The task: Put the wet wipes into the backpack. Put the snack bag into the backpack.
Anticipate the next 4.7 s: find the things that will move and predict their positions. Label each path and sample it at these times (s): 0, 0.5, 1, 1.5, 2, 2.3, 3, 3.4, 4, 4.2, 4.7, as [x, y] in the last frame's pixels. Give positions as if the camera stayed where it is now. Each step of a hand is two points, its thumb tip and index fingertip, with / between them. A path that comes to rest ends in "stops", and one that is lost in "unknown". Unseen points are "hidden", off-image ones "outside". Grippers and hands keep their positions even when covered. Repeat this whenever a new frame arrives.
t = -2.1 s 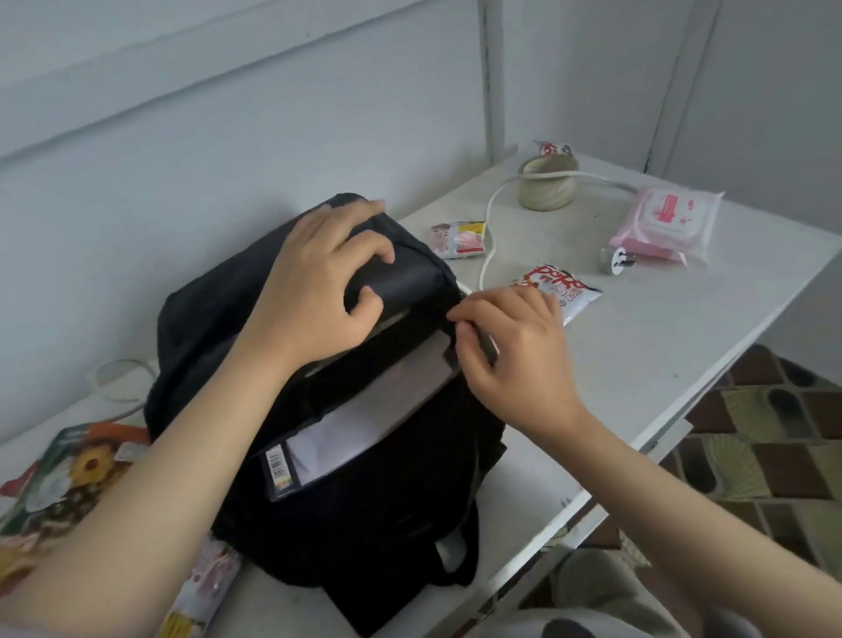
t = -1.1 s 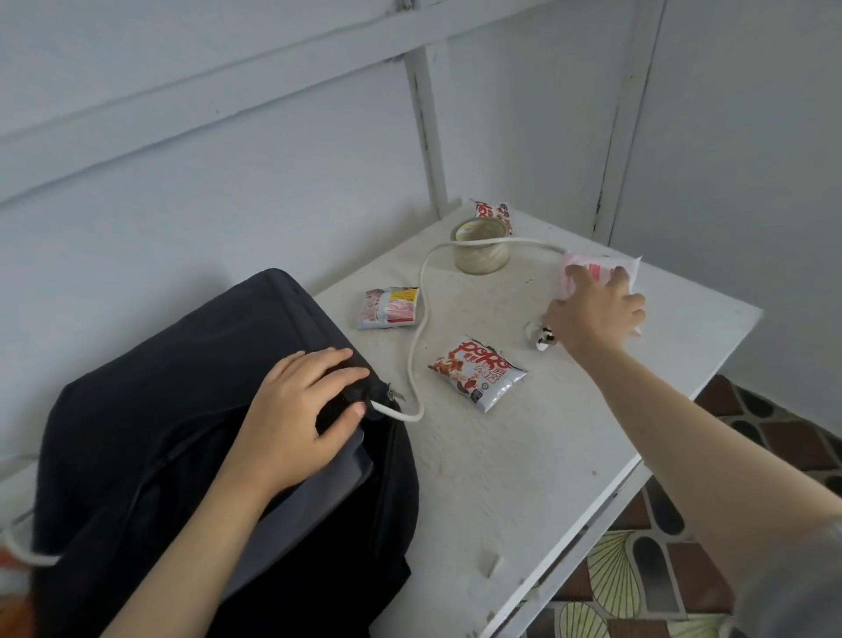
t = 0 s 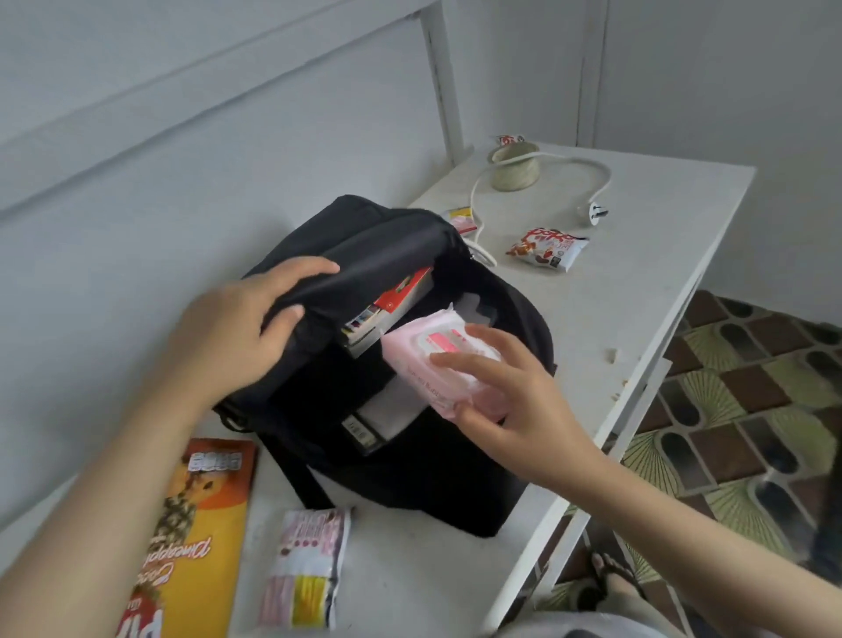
black backpack: [388, 362] [371, 358] [369, 356] [361, 367] [364, 363] [366, 362] [368, 359] [358, 369] stops
pink wet wipes pack: [445, 362] [324, 407] [317, 406] [294, 389] [291, 372] [287, 369] [281, 358] hidden hidden hidden hidden
yellow pineapple biscuit bag: [191, 546] [191, 546] [191, 546] [191, 546] [191, 546] [191, 546] [191, 546] [191, 546] [184, 557] [181, 561] [152, 542]
left hand: [298, 305]/[333, 259] [265, 283]/[308, 255] [259, 281]/[304, 255] [266, 290]/[302, 258] [257, 285]/[301, 263] [246, 271]/[293, 249] [255, 274]/[296, 251] [227, 368]/[236, 338] [97, 584]/[100, 570] [80, 578]/[78, 569] outside
right hand: [452, 404]/[427, 357] [343, 428]/[326, 396] [356, 448]/[326, 394] [336, 425]/[328, 395] [315, 413]/[298, 373] [321, 415]/[306, 380] [280, 394]/[268, 378] [232, 524]/[229, 536] [191, 529]/[190, 518] [184, 521]/[182, 515] [156, 508]/[124, 487]

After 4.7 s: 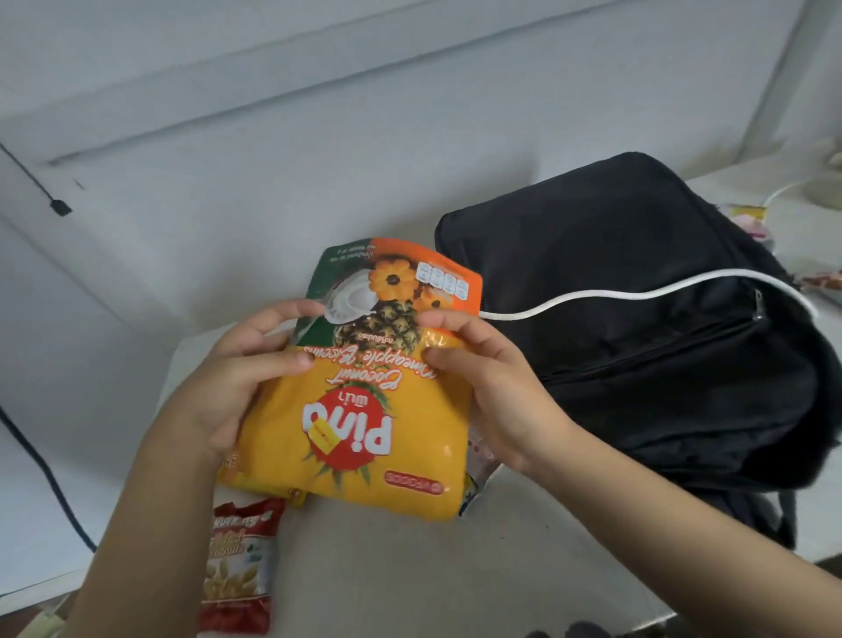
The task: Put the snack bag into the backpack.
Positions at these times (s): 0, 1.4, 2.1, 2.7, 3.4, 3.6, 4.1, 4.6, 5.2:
black backpack: [638, 335] [638, 335] [605, 318] [618, 315] [647, 323] [654, 325] [661, 320] [656, 319] [649, 318]
yellow pineapple biscuit bag: [368, 379] outside [816, 415] [794, 443] [614, 321] [618, 319] [643, 342] [631, 287] [591, 272]
left hand: [318, 382]/[329, 319] [593, 296]/[625, 221] [572, 359]/[618, 333] [557, 244]/[639, 226] [573, 216]/[667, 170] [564, 218]/[671, 175] [577, 205]/[688, 166] [589, 201]/[685, 157] [579, 206]/[660, 164]
right hand: [422, 354]/[413, 325] outside [832, 390]/[837, 338] [832, 418]/[803, 354] [623, 289]/[605, 250] [618, 269]/[601, 240] [684, 366]/[660, 325] [663, 252]/[680, 221] [594, 283]/[593, 260]

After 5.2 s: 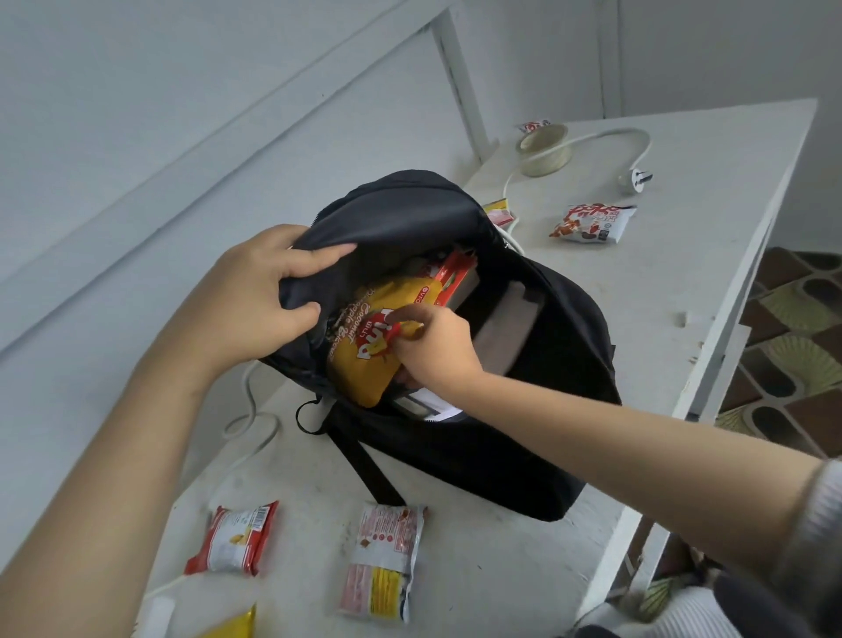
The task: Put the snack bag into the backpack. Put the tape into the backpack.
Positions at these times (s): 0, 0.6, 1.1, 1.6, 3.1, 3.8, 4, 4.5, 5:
black backpack: [441, 342] [445, 346] [449, 356] [421, 359] stops
roll of clear tape: [543, 150] [543, 150] [543, 150] [547, 138] [547, 177] [622, 260] [596, 281] [563, 285] [525, 325]
left hand: [320, 301]/[355, 243] [330, 312]/[374, 258] [428, 234]/[436, 243] [465, 212]/[460, 201] [566, 312]/[535, 247] [453, 338]/[438, 264] [454, 346]/[462, 276] [480, 418]/[461, 328] [406, 320]/[409, 238]
right hand: [395, 335]/[385, 316] [377, 360]/[361, 335] [537, 258]/[524, 277] [572, 139]/[557, 129] [569, 190]/[562, 187] [647, 292]/[639, 275] [622, 311]/[611, 298] [595, 308]/[581, 302] [565, 343]/[546, 337]

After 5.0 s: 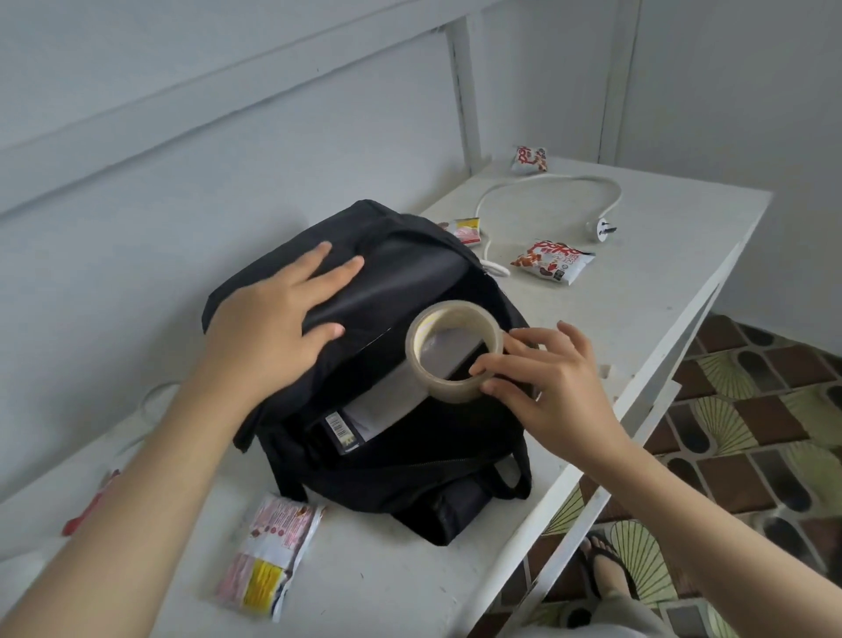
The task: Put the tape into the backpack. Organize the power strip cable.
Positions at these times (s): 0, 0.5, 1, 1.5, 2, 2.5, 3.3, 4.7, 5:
black backpack: [368, 362] [376, 358] [369, 359] [383, 340] stops
roll of clear tape: [455, 350] [427, 354] hidden hidden hidden hidden hidden hidden hidden
left hand: [340, 321]/[356, 242] [321, 330]/[349, 260] [461, 449]/[432, 359] [428, 463]/[439, 427] [175, 571]/[186, 529] outside outside outside outside
right hand: [487, 375]/[473, 364] [452, 368]/[437, 348] [491, 313]/[461, 294] [486, 386]/[480, 335] [289, 423]/[249, 398] [211, 429]/[189, 412] outside outside outside

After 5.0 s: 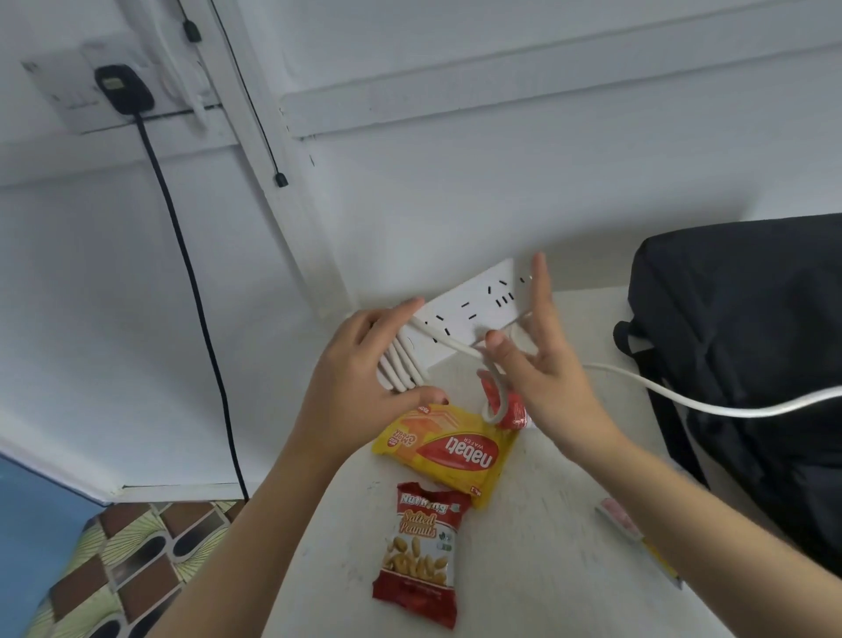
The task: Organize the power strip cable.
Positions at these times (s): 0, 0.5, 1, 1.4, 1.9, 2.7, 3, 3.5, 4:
white power strip with cable: [460, 320] [446, 289] [443, 287] [480, 331] [547, 445] [536, 427] [542, 407] [518, 379] [525, 345]
left hand: [449, 398]/[420, 299] [438, 364]/[394, 282] [432, 349]/[393, 285] [455, 404]/[425, 319] [484, 497]/[499, 387] [495, 483]/[502, 363] [513, 460]/[520, 349] [501, 438]/[492, 339] [524, 413]/[488, 323]
right hand: [484, 329]/[537, 251] [461, 384]/[433, 336] [474, 397]/[474, 442] [494, 394]/[539, 429] [529, 394]/[497, 401] [533, 370]/[509, 349] [518, 372]/[502, 329] [552, 364]/[558, 364] [556, 356]/[583, 376]

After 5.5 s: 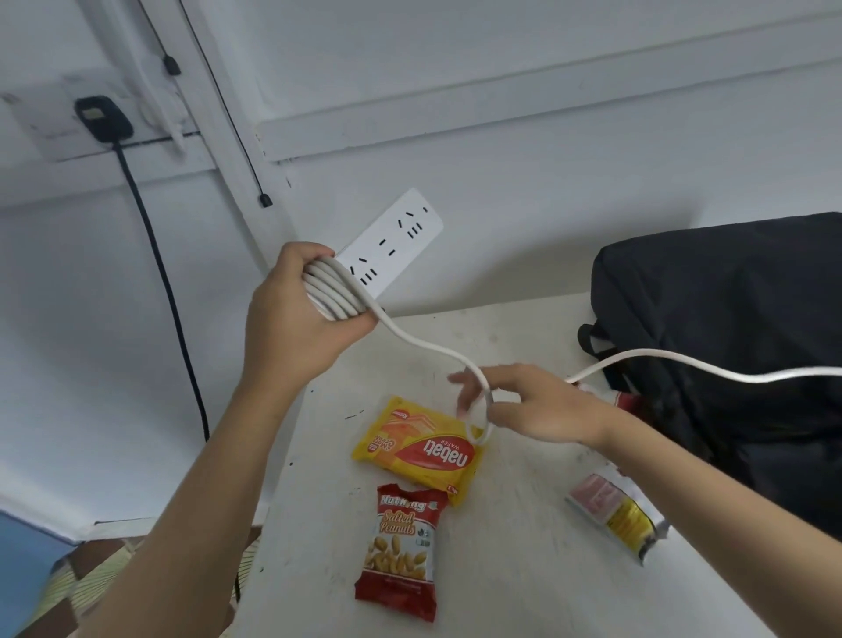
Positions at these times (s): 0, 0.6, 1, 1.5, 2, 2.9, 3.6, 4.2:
white power strip with cable: [375, 257] [370, 262] [463, 307] [522, 417] [474, 334] [452, 299] [470, 333] [520, 411]
left hand: [382, 314]/[333, 253] [378, 326]/[335, 272] [431, 383]/[419, 302] [488, 467]/[487, 333] [475, 397]/[443, 321] [452, 361]/[418, 296] [443, 397]/[425, 322] [489, 467]/[486, 334]
right hand: [485, 410]/[454, 412] [511, 346]/[552, 378] [509, 378]/[547, 388] [513, 314]/[507, 354] [486, 331]/[497, 382] [485, 380]/[475, 411] [504, 395]/[560, 398] [538, 327]/[520, 367]

